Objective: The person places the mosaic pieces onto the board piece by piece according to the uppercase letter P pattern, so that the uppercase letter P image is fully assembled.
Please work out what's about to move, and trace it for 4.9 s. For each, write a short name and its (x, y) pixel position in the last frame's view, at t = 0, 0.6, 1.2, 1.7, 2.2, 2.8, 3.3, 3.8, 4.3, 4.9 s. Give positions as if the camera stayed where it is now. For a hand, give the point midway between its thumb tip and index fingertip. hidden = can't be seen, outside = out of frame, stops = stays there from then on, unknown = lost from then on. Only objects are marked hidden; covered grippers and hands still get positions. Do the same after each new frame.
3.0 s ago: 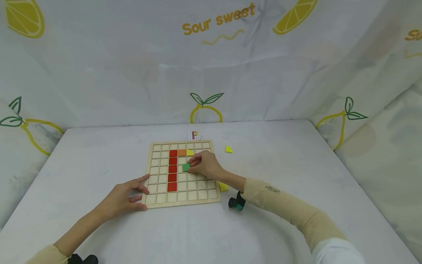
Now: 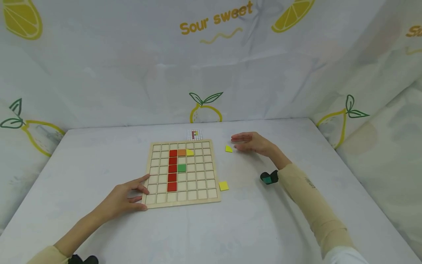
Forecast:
yellow quarter-circle tile: (228, 149) (227, 149) (229, 148) (228, 148) (228, 147) (234, 145) (237, 145) (238, 150) (228, 155) (218, 158)
right hand: (239, 144) (233, 149) (235, 149) (234, 148) (235, 148) (240, 146) (244, 145) (244, 150) (234, 157) (224, 160)

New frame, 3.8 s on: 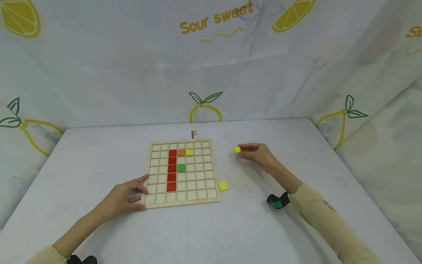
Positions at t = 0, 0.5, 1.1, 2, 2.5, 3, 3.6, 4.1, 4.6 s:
yellow quarter-circle tile: (237, 150) (228, 155) (218, 158) (197, 165) (192, 165) (191, 166) stops
right hand: (244, 150) (234, 156) (223, 160) (201, 167) (197, 168) (197, 168) (198, 167) (210, 164) (231, 175)

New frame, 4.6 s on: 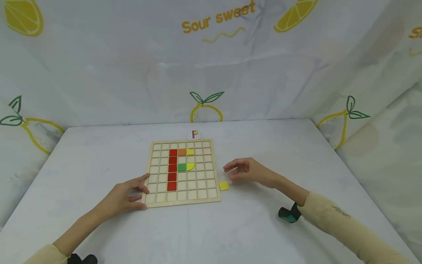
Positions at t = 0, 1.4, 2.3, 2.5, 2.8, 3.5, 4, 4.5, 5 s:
yellow square tile: (224, 186) (225, 183) (228, 163) (225, 161) (217, 158) (204, 157) (198, 157) (195, 158) (194, 158)
right hand: (232, 175) (232, 186) (236, 164) (233, 162) (224, 159) (211, 158) (206, 158) (202, 158) (202, 158)

